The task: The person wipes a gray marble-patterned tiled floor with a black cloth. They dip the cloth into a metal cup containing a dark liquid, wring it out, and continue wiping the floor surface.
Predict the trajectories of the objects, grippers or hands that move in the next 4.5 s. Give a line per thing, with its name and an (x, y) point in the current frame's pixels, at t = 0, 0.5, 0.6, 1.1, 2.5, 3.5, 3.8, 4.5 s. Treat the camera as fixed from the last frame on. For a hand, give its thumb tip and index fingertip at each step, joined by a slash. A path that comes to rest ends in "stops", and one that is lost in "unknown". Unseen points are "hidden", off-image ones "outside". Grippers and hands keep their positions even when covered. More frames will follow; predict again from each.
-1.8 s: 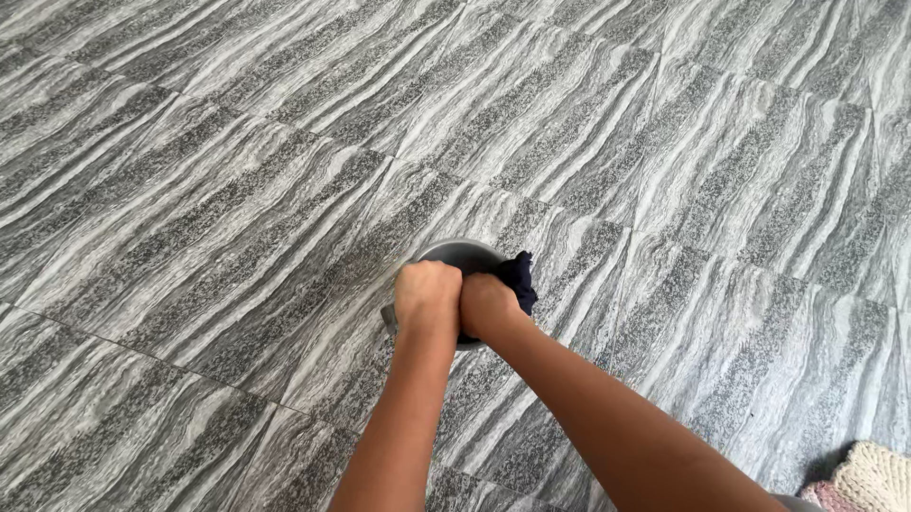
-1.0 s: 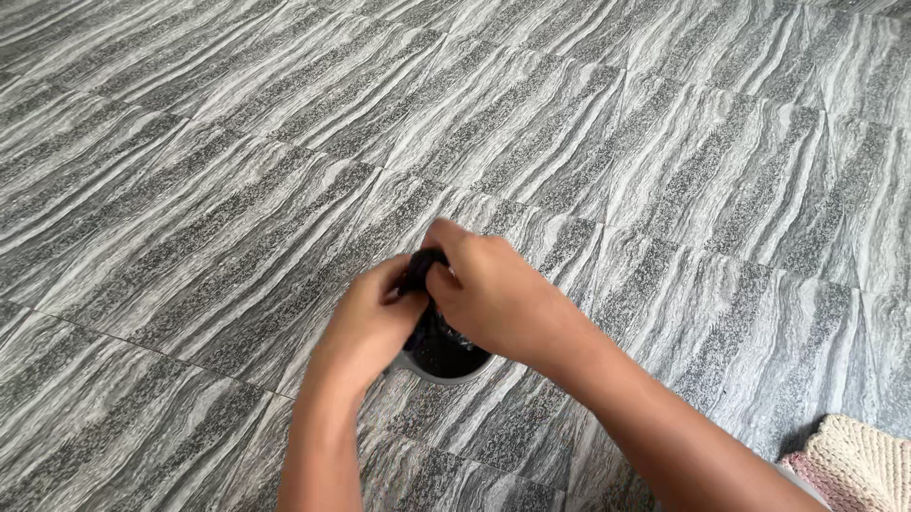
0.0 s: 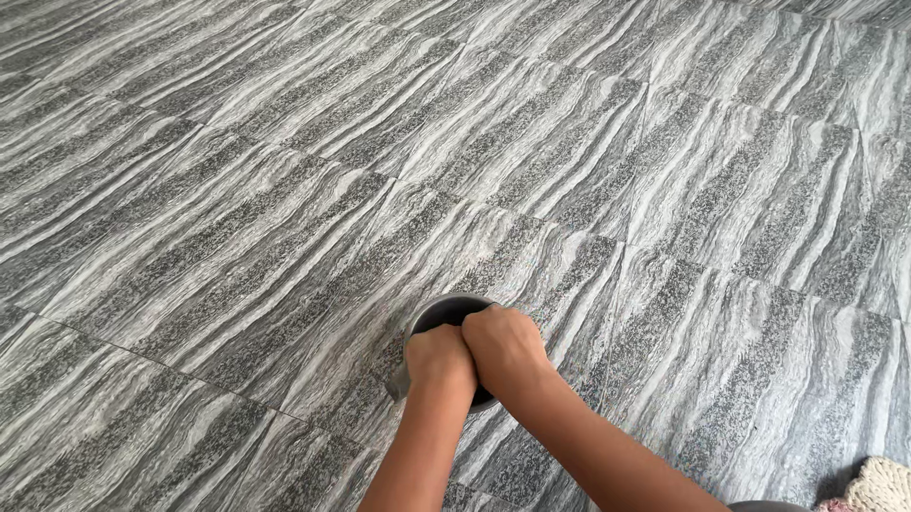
black cloth: (474, 320) (480, 329) (474, 319) (453, 324) (459, 345) hidden hidden (456, 336)
left hand: (458, 351)/(458, 355) (452, 326)/(459, 312) (448, 308)/(457, 289) (416, 355)/(414, 287) (445, 335)/(440, 303) (468, 350)/(477, 384) (469, 358)/(481, 379) (434, 303)/(457, 289)
right hand: (488, 355)/(485, 356) (494, 333)/(473, 312) (480, 328)/(468, 293) (501, 321)/(490, 304) (468, 306)/(463, 309) (454, 330)/(436, 319) (453, 314)/(441, 319) (437, 339)/(430, 335)

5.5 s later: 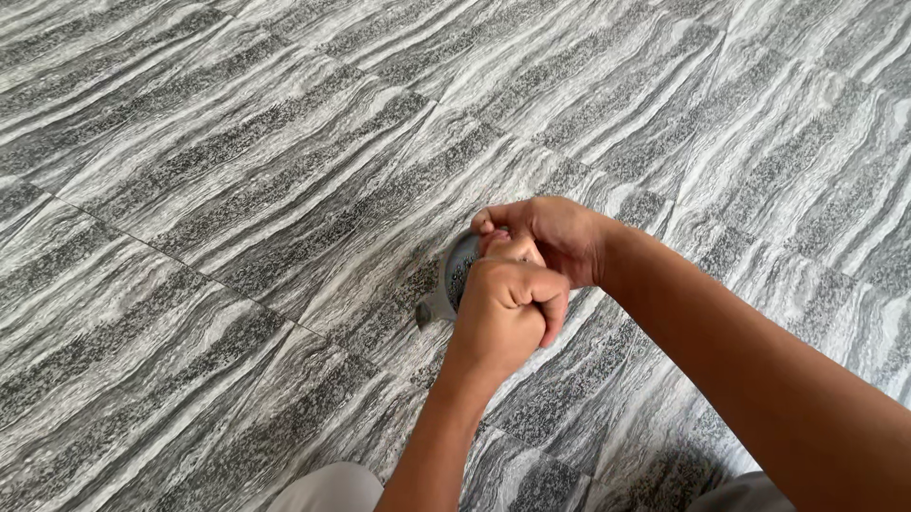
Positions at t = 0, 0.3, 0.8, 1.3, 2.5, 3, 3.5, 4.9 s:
black cloth: hidden hidden hidden (584, 203) (707, 153) (683, 90) outside (622, 116)
left hand: (548, 307)/(544, 327) (548, 317)/(545, 344) (553, 259)/(578, 267) (587, 179)/(573, 184) (674, 89)/(653, 90) (563, 73)/(589, 66) outside (588, 109)/(585, 77)
right hand: (495, 250)/(480, 231) (473, 254)/(475, 268) (525, 216)/(508, 224) (675, 123)/(661, 117) (736, 131)/(728, 126) outside outside (643, 125)/(635, 93)

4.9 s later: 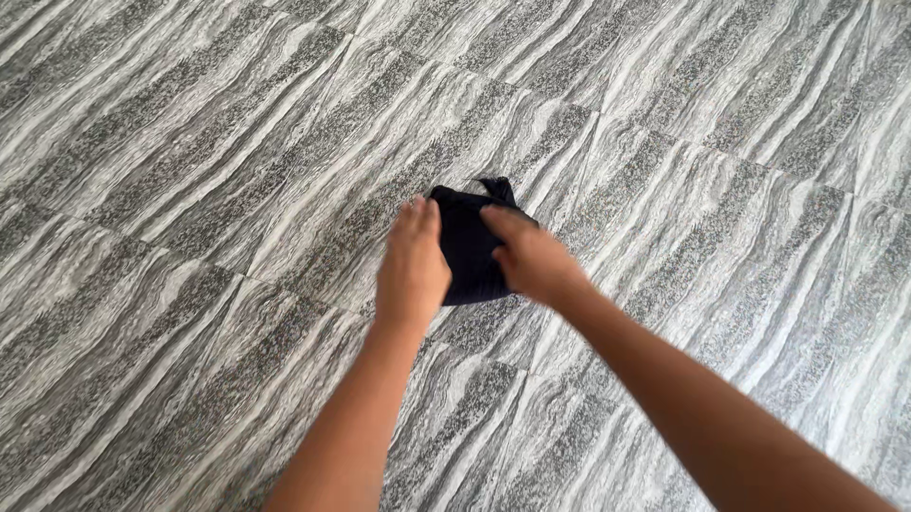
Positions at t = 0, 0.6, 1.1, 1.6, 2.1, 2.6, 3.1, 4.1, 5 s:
black cloth: (471, 245) (308, 190) (155, 223) (30, 299) outside outside (28, 319) (36, 370) (17, 478)
left hand: (431, 241)/(423, 200) (306, 231)/(284, 185) (154, 267)/(137, 221) (19, 344)/(7, 296) outside outside (44, 365)/(6, 337) (67, 404)/(22, 374) outside
right hand: (496, 255)/(486, 211) (320, 234)/(321, 185) (164, 271)/(172, 220) (39, 344)/(46, 290) (18, 333)/(7, 284) outside (60, 356)/(34, 315) (68, 383)/(38, 367) (65, 511)/(18, 482)

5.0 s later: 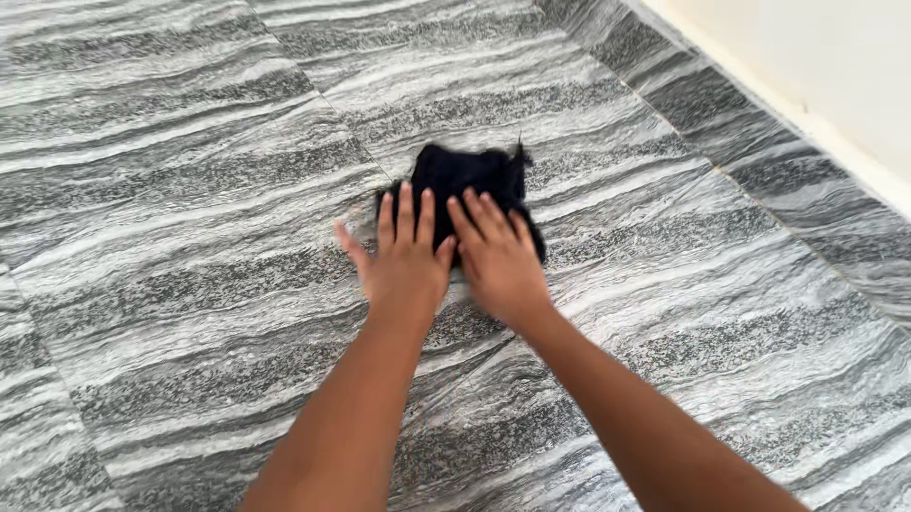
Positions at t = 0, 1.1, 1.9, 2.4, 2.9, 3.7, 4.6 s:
black cloth: (460, 196) (482, 143) (472, 264) (470, 250) (434, 155) (555, 187) (414, 246)
left hand: (446, 238)/(428, 191) (475, 192)/(455, 150) (465, 329)/(447, 278) (448, 272)/(412, 238) (415, 195)/(382, 160) (541, 220)/(514, 177) (411, 299)/(376, 259)
right hand: (465, 246)/(457, 200) (482, 176)/(477, 134) (474, 308)/(470, 256) (470, 272)/(465, 235) (432, 195)/(418, 155) (556, 222)/(553, 185) (430, 289)/(420, 238)

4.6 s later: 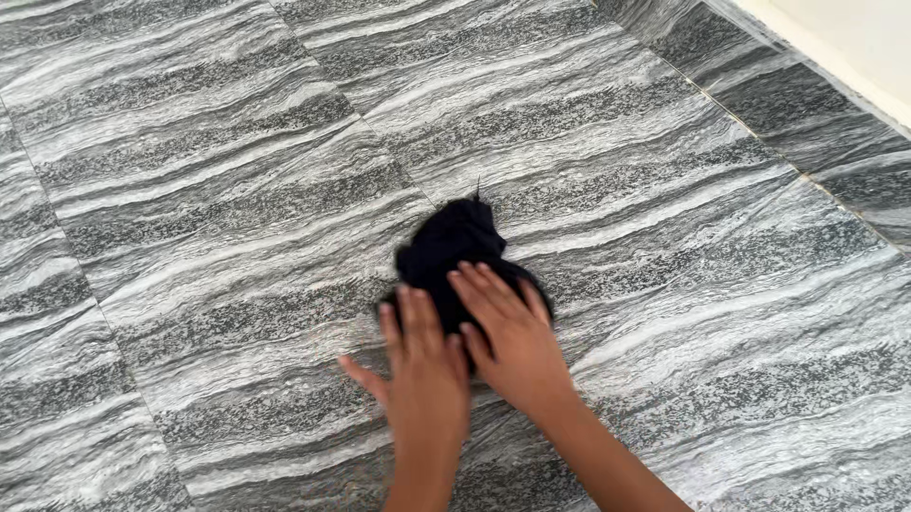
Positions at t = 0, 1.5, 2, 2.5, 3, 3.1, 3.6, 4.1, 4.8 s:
black cloth: (460, 277) (593, 188) (405, 197) (448, 238) (431, 131) (501, 84) (703, 204) (433, 163) (718, 109)
left hand: (458, 332)/(422, 290) (372, 212)/(363, 176) (369, 224)/(360, 174) (368, 209)/(364, 176) (367, 214)/(361, 176) stops
right hand: (476, 322)/(466, 269) (619, 197)/(587, 157) (417, 213)/(384, 169) (469, 275)/(439, 270) (476, 150)/(442, 124) (537, 121)/(507, 88) (689, 274)/(678, 208) (412, 214)/(410, 176) (698, 131)/(712, 101)

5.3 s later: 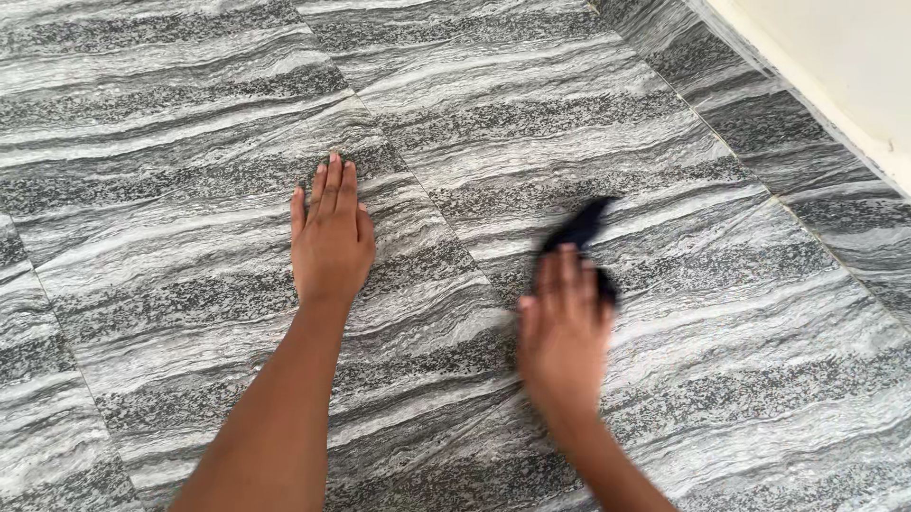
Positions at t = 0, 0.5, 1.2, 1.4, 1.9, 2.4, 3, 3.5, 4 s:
black cloth: (576, 259) (421, 149) (703, 185) (658, 259) (425, 173) (619, 67) (596, 305) (434, 150) (646, 104)
right hand: (527, 296)/(553, 255) (401, 195)/(395, 157) (666, 208)/(679, 178) (611, 297)/(629, 257) (396, 223)/(391, 185) (583, 89)/(591, 61) (554, 374)/(567, 320) (406, 199)/(406, 159) (619, 141)/(634, 110)

